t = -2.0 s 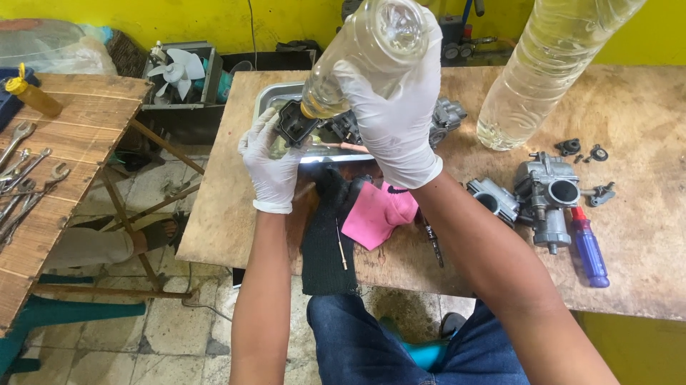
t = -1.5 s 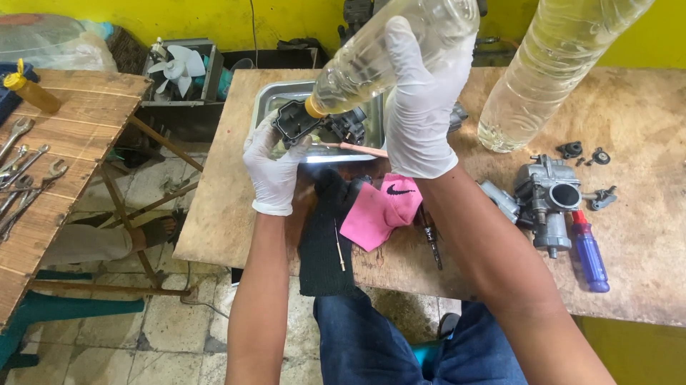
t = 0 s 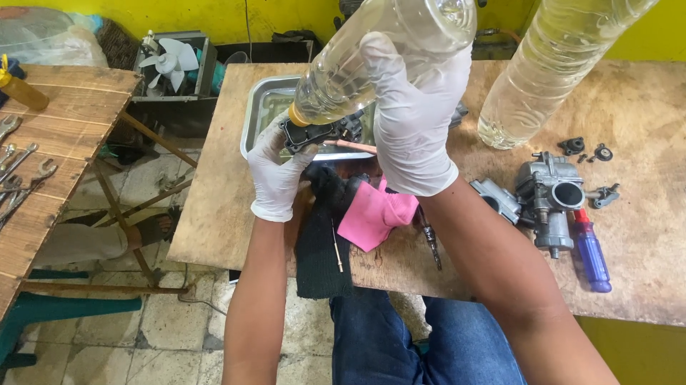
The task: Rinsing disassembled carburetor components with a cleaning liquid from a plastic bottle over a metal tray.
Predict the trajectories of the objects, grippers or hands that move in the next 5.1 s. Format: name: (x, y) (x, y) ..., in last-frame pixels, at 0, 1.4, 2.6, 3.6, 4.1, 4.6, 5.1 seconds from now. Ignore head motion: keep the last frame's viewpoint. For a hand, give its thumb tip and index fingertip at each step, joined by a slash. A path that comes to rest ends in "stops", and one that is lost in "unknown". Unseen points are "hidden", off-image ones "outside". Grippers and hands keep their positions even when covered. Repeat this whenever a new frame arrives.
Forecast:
clear plastic bottle with yellow cap: (377, 56) (387, 49) (380, 35) (396, 30) (409, 23) (408, 22) (413, 21)
black carburetor float bowl: (305, 133) (294, 117) (302, 89) (301, 92) (304, 93) (305, 96) (316, 98)
left hand: (317, 143)/(297, 112) (310, 130)/(280, 111) (321, 103)/(293, 81) (317, 103)/(288, 85) (317, 107)/(288, 86) (319, 110)/(288, 88) (326, 115)/(297, 90)
right hand: (371, 42)/outside (402, 4)/outside (385, 3)/outside outside outside outside outside

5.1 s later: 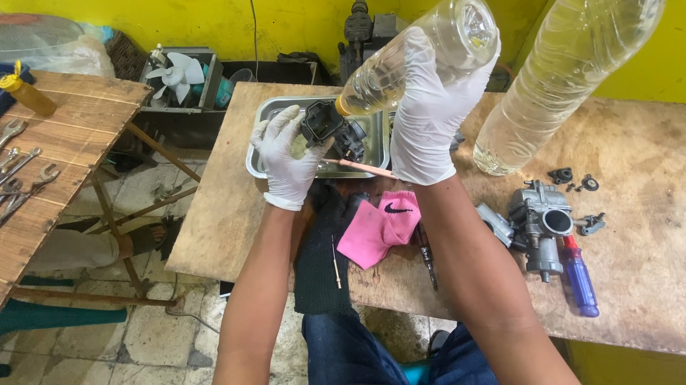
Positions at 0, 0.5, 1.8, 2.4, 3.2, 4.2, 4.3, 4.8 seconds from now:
clear plastic bottle with yellow cap: (418, 58) (419, 57) (413, 58) (403, 60) (397, 66) (388, 70) (390, 70) (404, 76)
black carburetor float bowl: (323, 121) (328, 126) (331, 132) (328, 135) (324, 136) (318, 126) (317, 125) (314, 121)
right hand: (417, 37)/(490, 22) (422, 37)/(493, 25) (423, 37)/(473, 20) (412, 37)/(460, 16) (400, 42)/(451, 14) (387, 48)/(431, 17) (389, 49)/(435, 19) (425, 30)/(456, 21)

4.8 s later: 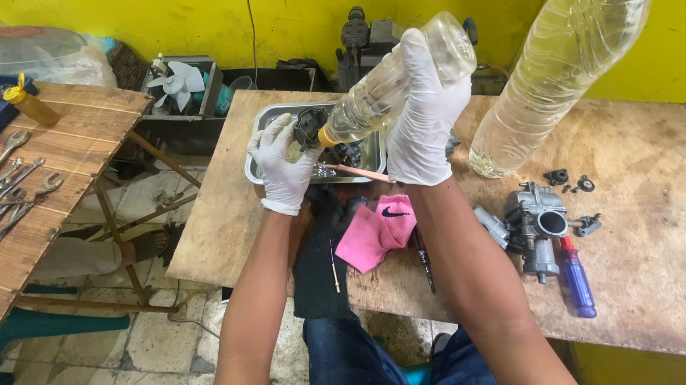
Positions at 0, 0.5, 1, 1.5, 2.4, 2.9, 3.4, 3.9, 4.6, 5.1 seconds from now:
clear plastic bottle with yellow cap: (397, 82) (400, 88) (401, 91) (411, 86) (417, 83) (416, 84) (425, 81) (430, 79) (430, 79) (426, 75)
black carburetor float bowl: (311, 127) (317, 130) (320, 130) (320, 130) (323, 131) (323, 132) (329, 136) (335, 140) stops
left hand: (322, 141)/(298, 119) (329, 145)/(308, 123) (332, 148)/(311, 123) (332, 145)/(310, 122) (332, 146)/(310, 124) (333, 148)/(311, 125) (337, 154)/(317, 127) (341, 157)/(323, 131) stops
right hand: (414, 38)/(445, 29) (429, 44)/(436, 36) (426, 57)/(442, 37) (423, 52)/(444, 36) (428, 51)/(453, 37) (426, 50)/(451, 37) (445, 47)/(465, 35) (453, 45)/(474, 32) (452, 49)/(472, 36) (446, 40)/(466, 32)

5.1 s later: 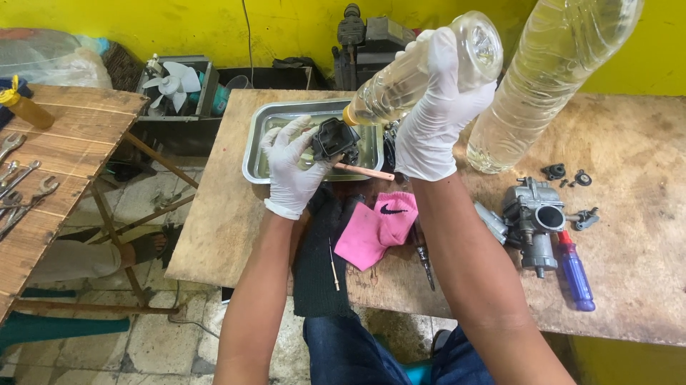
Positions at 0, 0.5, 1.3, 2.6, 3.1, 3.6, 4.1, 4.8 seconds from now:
clear plastic bottle with yellow cap: (422, 72) (421, 76) (415, 79) (406, 87) (401, 89) (396, 92) (397, 91) (411, 85)
black carburetor float bowl: (334, 139) (336, 140) (338, 146) (337, 150) (332, 147) (323, 134) stops
right hand: (443, 36)/(462, 28) (440, 47)/(458, 32) (442, 50)/(463, 30) (425, 60)/(438, 35) (414, 58)/(423, 39) (411, 63)/(426, 40) (407, 67)/(428, 39) (413, 53)/(437, 36)

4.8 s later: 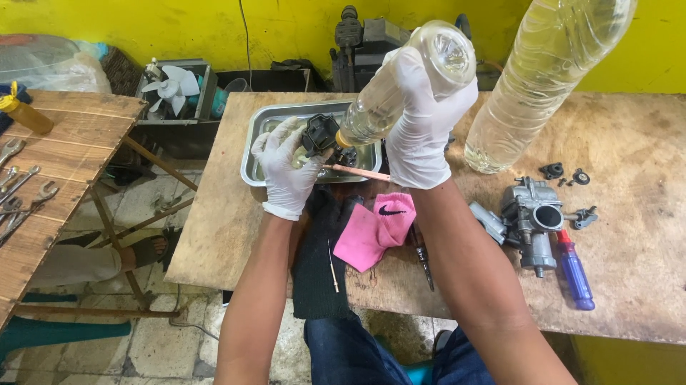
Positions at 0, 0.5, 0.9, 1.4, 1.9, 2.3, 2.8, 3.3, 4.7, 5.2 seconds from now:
clear plastic bottle with yellow cap: (405, 86) (409, 83) (410, 83) (417, 80) (424, 77) (423, 78) (420, 77) (412, 82) (400, 90) (402, 88)
black carburetor float bowl: (319, 134) (320, 134) (322, 134) (329, 139) (333, 141) (334, 144) (337, 147) stops
left hand: (332, 148)/(310, 126) (331, 149)/(310, 126) (331, 150)/(309, 126) (335, 156)/(316, 129) (338, 158)/(321, 132) (340, 159)/(322, 133) (343, 162)/(325, 134) stops
right hand: (406, 54)/(430, 36) (406, 52)/(435, 36) (407, 52)/(436, 35) (422, 51)/(445, 34) (433, 49)/(451, 33) (434, 48)/(457, 30) (434, 53)/(457, 34) (431, 58)/(464, 40) (409, 69)/(431, 44) (403, 65)/(430, 39)

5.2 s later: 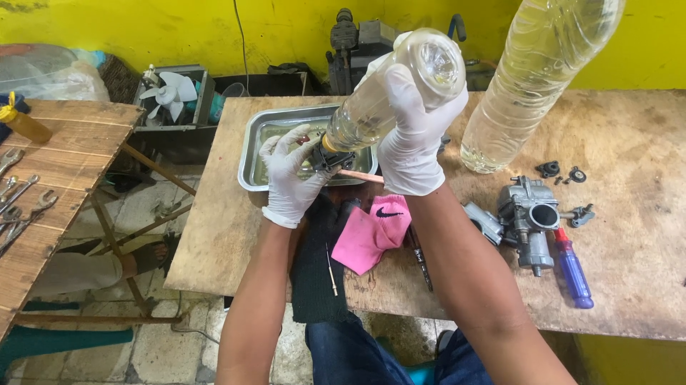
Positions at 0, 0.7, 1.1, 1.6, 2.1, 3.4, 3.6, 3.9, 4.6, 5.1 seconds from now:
clear plastic bottle with yellow cap: (393, 91) (398, 88) (397, 86) (397, 84) (394, 84) (395, 93) (394, 94) (393, 96) (379, 96) (388, 98)
black carburetor float bowl: (330, 153) (327, 147) (323, 144) (317, 142) (314, 141) (324, 149) stops
left hand: (340, 165)/(321, 140) (336, 162)/(315, 133) (332, 158)/(314, 131) (308, 158)/(304, 127) (304, 156)/(301, 128) (329, 160)/(314, 132) stops
right hand: (394, 69)/(420, 42) (386, 69)/(418, 44) (378, 64)/(416, 40) (380, 56)/(415, 34) (377, 55)/(414, 34) (382, 81)/(412, 50) (387, 83)/(418, 49) (382, 85)/(403, 54) (356, 86)/(373, 47) (363, 90)/(387, 62)

